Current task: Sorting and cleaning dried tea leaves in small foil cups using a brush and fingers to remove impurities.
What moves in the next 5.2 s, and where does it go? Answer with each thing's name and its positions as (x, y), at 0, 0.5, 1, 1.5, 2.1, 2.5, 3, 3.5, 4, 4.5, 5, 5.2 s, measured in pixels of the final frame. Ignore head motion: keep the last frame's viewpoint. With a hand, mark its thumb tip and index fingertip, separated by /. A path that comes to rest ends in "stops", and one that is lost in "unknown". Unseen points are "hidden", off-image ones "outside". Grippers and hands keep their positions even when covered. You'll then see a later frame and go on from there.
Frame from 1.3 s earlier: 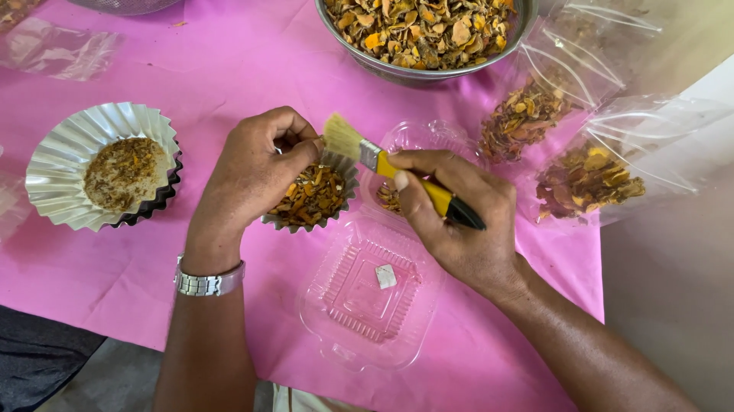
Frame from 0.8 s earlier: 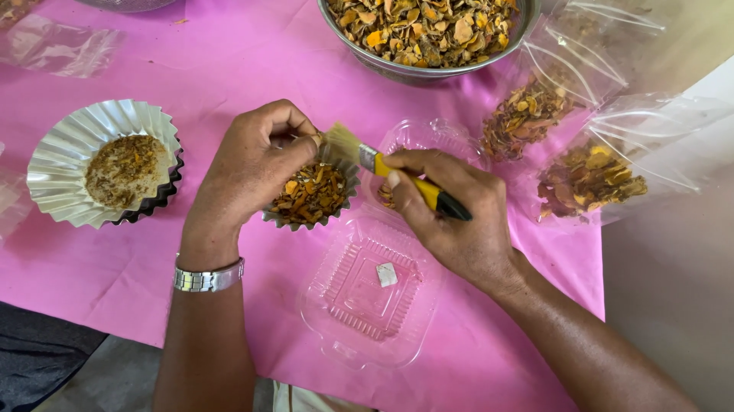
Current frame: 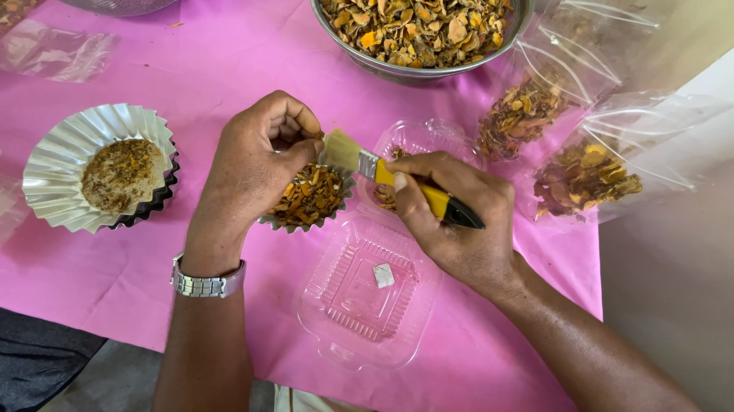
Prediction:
yellow-handled paintbrush: (399, 177) (433, 143) (426, 149) (418, 158) (398, 172) (390, 179) (403, 173) (437, 146) (427, 152) (422, 156) (412, 163) (402, 170)
small dried leaf piece: hidden hidden hidden hidden hidden (313, 134) (328, 144) hidden hidden hidden hidden hidden
left hand: (322, 147)/(318, 138) (377, 176)/(382, 170) (307, 174)/(319, 176) (314, 186)/(321, 182) (305, 159)/(321, 159) (311, 135)/(311, 143) (322, 146)/(323, 145) (352, 164)/(360, 156) (281, 187)/(293, 186) (301, 201)/(294, 198) (301, 174)/(309, 187) (310, 163)/(316, 162)
right hand: (402, 178)/(391, 166) (443, 148)/(432, 135) (435, 153)/(425, 140) (424, 161)/(414, 149) (401, 177)/(390, 162) (396, 183)/(384, 167) (407, 172)/(395, 161) (450, 145)/(437, 137) (435, 150)/(425, 142) (428, 154)/(418, 149) (419, 163)/(409, 156) (410, 176)/(398, 161)

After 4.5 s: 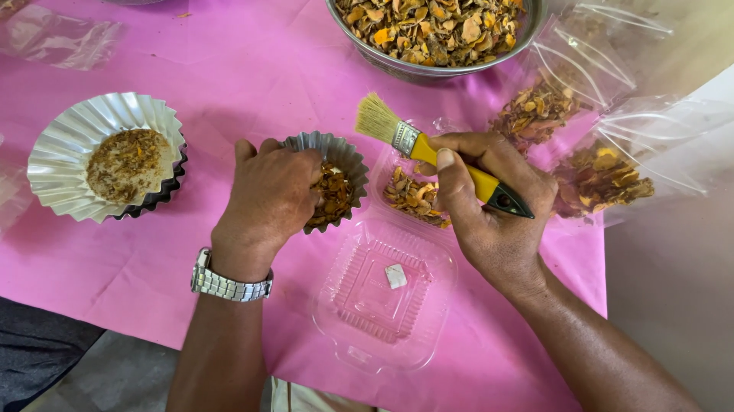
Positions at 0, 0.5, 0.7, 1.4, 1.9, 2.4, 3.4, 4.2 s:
yellow-handled paintbrush: (439, 156) (429, 162) (419, 169) (407, 178) (425, 165) (455, 140) (422, 162) (397, 180)
small orange-brown dried leaf piece: hidden hidden hidden (326, 134) (334, 133) (401, 163) hidden hidden
small dried leaf piece: hidden hidden hidden hidden hidden hidden (312, 191) (318, 133)
left hand: (308, 198)/(302, 195) (310, 171)/(319, 184) (320, 159)/(326, 159) (327, 136)/(336, 145) (331, 133)/(332, 139) (392, 163)/(398, 161) (291, 163)/(307, 170) (315, 137)/(325, 141)
right hand: (446, 154)/(435, 149) (437, 163)/(426, 156) (427, 175)/(415, 161) (410, 186)/(398, 167) (430, 170)/(422, 159) (463, 146)/(453, 132) (432, 174)/(417, 157) (399, 189)/(388, 170)

